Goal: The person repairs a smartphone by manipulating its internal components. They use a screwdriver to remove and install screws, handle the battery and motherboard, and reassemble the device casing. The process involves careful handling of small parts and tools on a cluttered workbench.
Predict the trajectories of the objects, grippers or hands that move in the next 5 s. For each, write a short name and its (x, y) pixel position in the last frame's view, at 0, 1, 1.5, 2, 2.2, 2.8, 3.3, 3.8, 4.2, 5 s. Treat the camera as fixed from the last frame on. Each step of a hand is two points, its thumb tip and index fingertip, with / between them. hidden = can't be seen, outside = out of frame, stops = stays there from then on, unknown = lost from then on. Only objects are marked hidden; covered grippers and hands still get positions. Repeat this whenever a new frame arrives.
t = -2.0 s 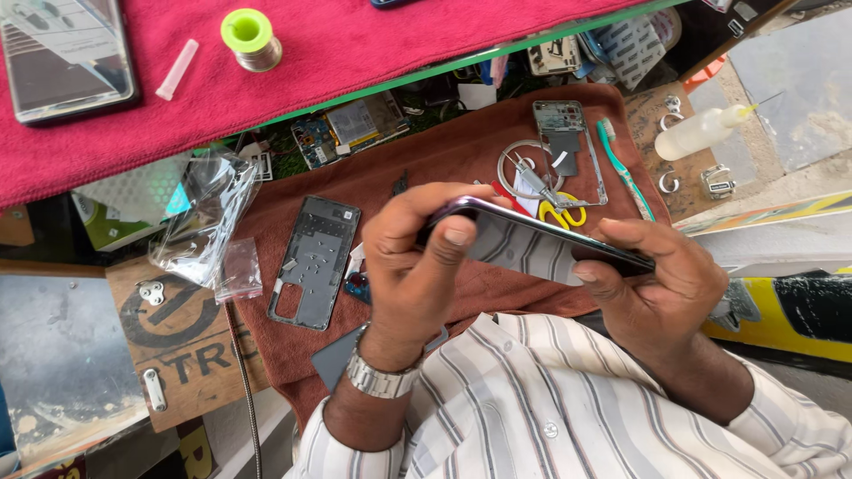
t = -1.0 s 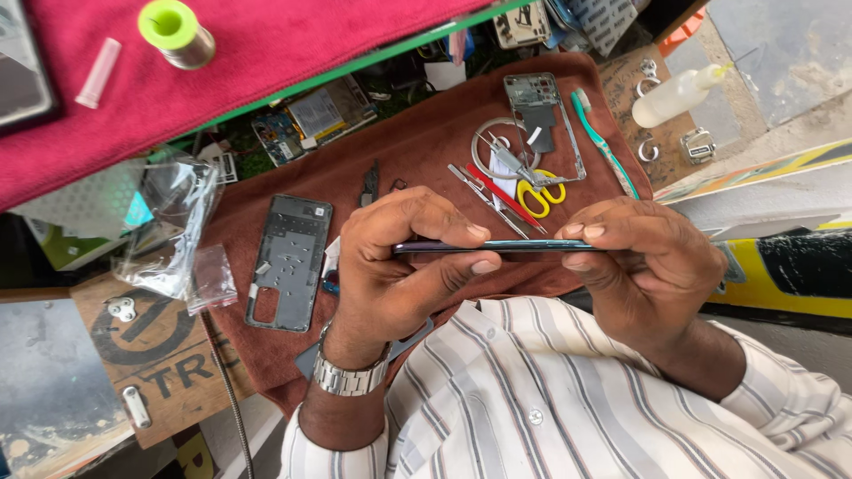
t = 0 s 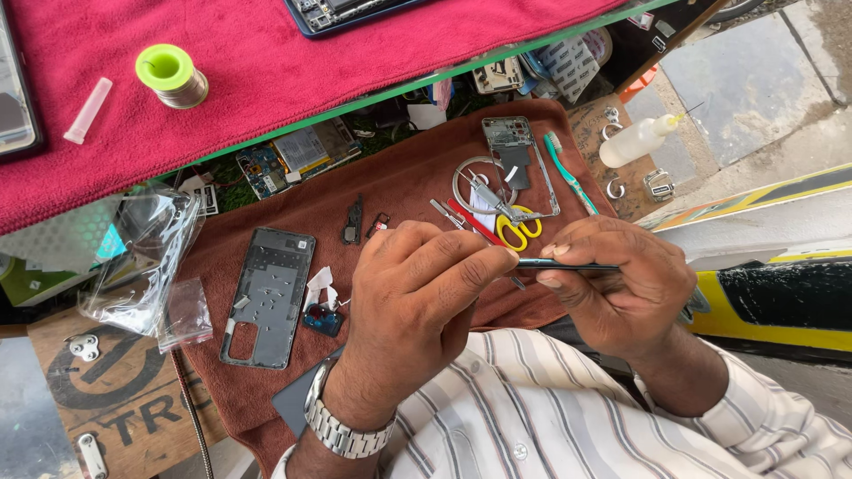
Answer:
smartphone with exposed battery: (522, 265) (558, 221) (499, 245) (519, 247) (528, 224) (514, 250) (513, 255) (519, 255) (526, 253) (547, 256)
left hand: (489, 276)/(511, 252) (445, 227)/(437, 193) (470, 238)/(471, 215) (506, 258)/(495, 219) (490, 242)/(482, 210) (489, 265)/(498, 235) (501, 254)/(492, 236) (502, 254)/(499, 241) (515, 256)/(518, 236) (500, 260)/(480, 230)
right hand: (547, 273)/(569, 251) (649, 245)/(675, 220) (505, 275)/(517, 219) (557, 251)/(560, 230) (610, 208)/(612, 193) (545, 252)/(556, 234) (539, 256)/(560, 223) (543, 259)/(572, 207) (539, 261)/(568, 228) (586, 256)/(636, 223)

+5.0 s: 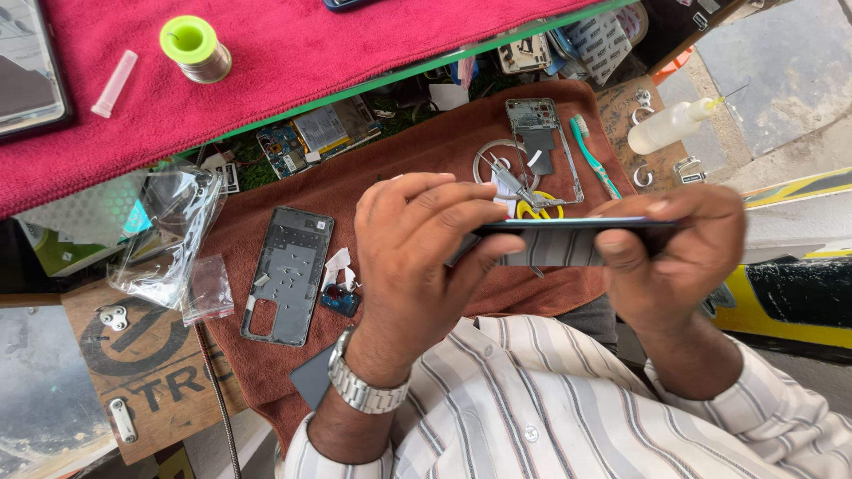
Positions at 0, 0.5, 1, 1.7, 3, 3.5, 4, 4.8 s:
smartphone with exposed battery: (570, 239) (570, 242) (567, 251) (582, 242) (494, 198) (489, 233) (499, 244) (497, 246)
left hand: (521, 242)/(501, 210) (518, 247)/(496, 212) (527, 263)/(508, 238) (520, 257)/(498, 222) (455, 204)/(445, 139) (457, 189)/(474, 157) (464, 196)/(491, 159) (443, 200)/(477, 166)
right hand: (610, 241)/(664, 209) (632, 237)/(682, 211) (642, 237)/(684, 210) (671, 235)/(713, 210) (567, 217)/(536, 220) (562, 219)/(472, 233) (565, 218)/(462, 251) (557, 218)/(456, 264)

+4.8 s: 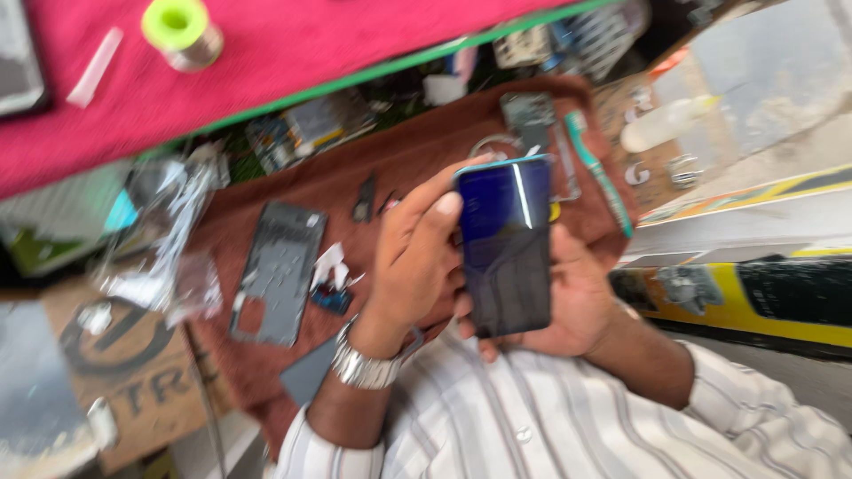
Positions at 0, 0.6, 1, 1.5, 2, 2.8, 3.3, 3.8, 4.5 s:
smartphone with exposed battery: (507, 246) (458, 237) (433, 242) (435, 263) (446, 267) stops
silver precision screwdriver: (514, 181) (514, 181) (514, 181) (514, 181) (514, 181) (514, 179) (513, 215) (513, 232) (490, 213)
left hand: (452, 199)/(486, 165) (331, 176)/(309, 144) (205, 246)/(198, 235) (250, 270)/(251, 268) (248, 279)/(235, 271) (303, 225)/(306, 221) (425, 237)/(418, 235) (428, 248)/(420, 244) (406, 242)/(400, 238)
right hand: (563, 219)/(460, 263) (470, 289)/(468, 229) (438, 289)/(456, 223) (443, 280)/(452, 227) (556, 198)/(563, 171) (498, 196)/(507, 181) (496, 246)/(501, 209) (497, 253)/(494, 234) (476, 235)/(468, 217)

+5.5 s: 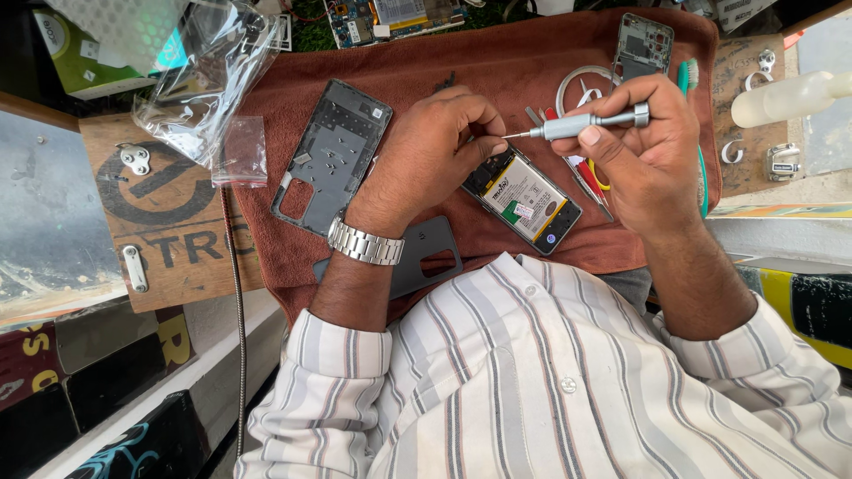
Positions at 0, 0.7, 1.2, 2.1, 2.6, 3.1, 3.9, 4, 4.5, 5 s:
silver precision screwdriver: (580, 124) (573, 132) (535, 153) (510, 150) (524, 146) (517, 151) (521, 149) (524, 149) (514, 150) (530, 141)
left hand: (503, 148)/(495, 137) (502, 149)/(495, 143) (487, 179)/(496, 166) (400, 107)/(398, 104) (309, 128)/(309, 119) (331, 136)/(337, 131) (368, 90)/(352, 91) (378, 94)/(359, 100) (419, 116)/(417, 115) (489, 153)/(481, 144)
right hand: (589, 128)/(607, 113) (577, 144)/(592, 124) (542, 164)/(546, 149) (519, 151)/(499, 115) (518, 149)/(517, 107) (510, 143)/(518, 131) (523, 147)/(532, 138) (519, 160)/(506, 118) (515, 157)/(508, 147) (513, 148)/(530, 141)

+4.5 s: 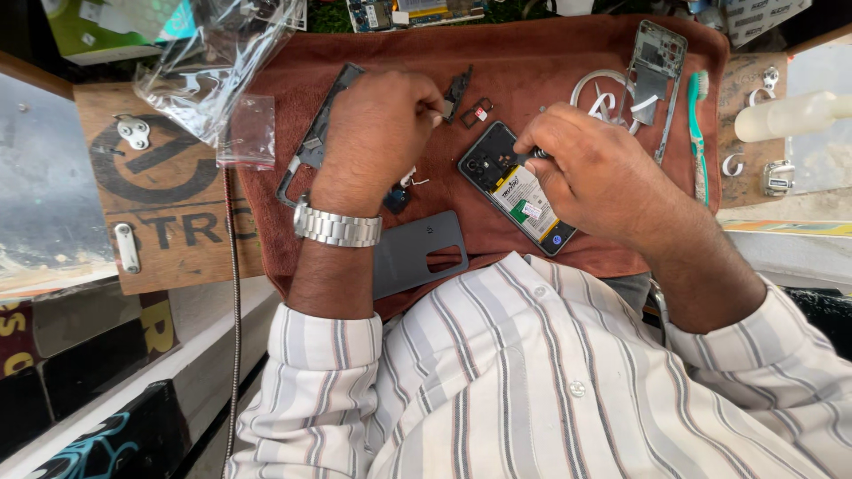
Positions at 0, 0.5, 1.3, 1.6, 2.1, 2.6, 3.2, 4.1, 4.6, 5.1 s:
silver precision screwdriver: (530, 154) (546, 146) (558, 109) (553, 108) (540, 109) (541, 106) (530, 106) (542, 98) stops
left hand: (436, 113)/(434, 111) (503, 155)/(496, 146) (499, 132)/(496, 128) (501, 145)/(512, 124) (489, 131)/(493, 119) (307, 86)/(298, 85) (347, 86)/(345, 84) (458, 111)/(458, 113) (477, 139)/(471, 138) (481, 138)/(477, 139)
right hand: (534, 161)/(527, 150) (531, 152)/(548, 146) (553, 117)/(553, 95) (544, 114)/(548, 98) (537, 92)/(544, 83) (544, 96)/(531, 57) (534, 113)/(523, 79) (526, 96)/(536, 51) (519, 88)/(523, 66) (536, 109)/(537, 66)

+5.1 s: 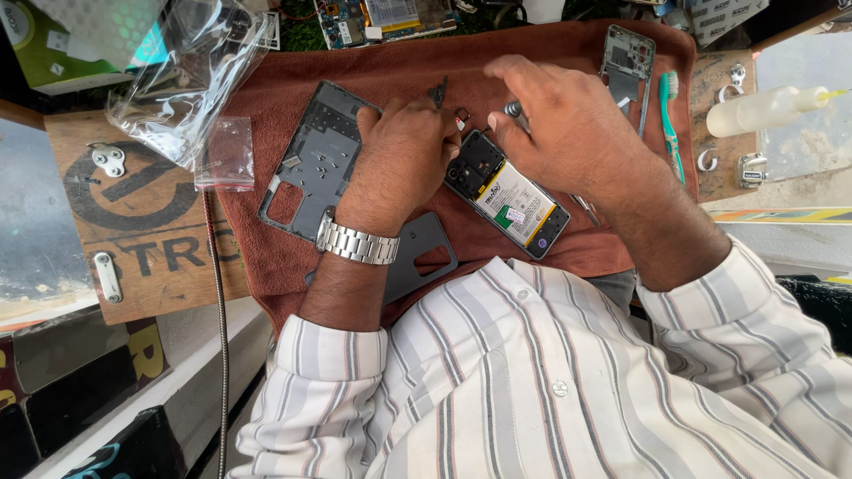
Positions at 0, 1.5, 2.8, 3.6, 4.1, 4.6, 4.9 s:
silver precision screwdriver: (507, 113) (474, 154) hidden (441, 161) (457, 154) (470, 149) (514, 137)
left hand: (453, 151)/(449, 152) (421, 171)/(445, 173) (320, 140)/(315, 134) (338, 140)/(327, 138) (373, 97)/(356, 109) (432, 155)/(429, 157) (457, 157)/(455, 153)
right hand: (502, 122)/(500, 81) (473, 166)/(470, 149) (436, 149)/(444, 144) (444, 171)/(415, 131) (444, 171)/(434, 136) (445, 152)/(469, 148) (501, 128)/(514, 128)

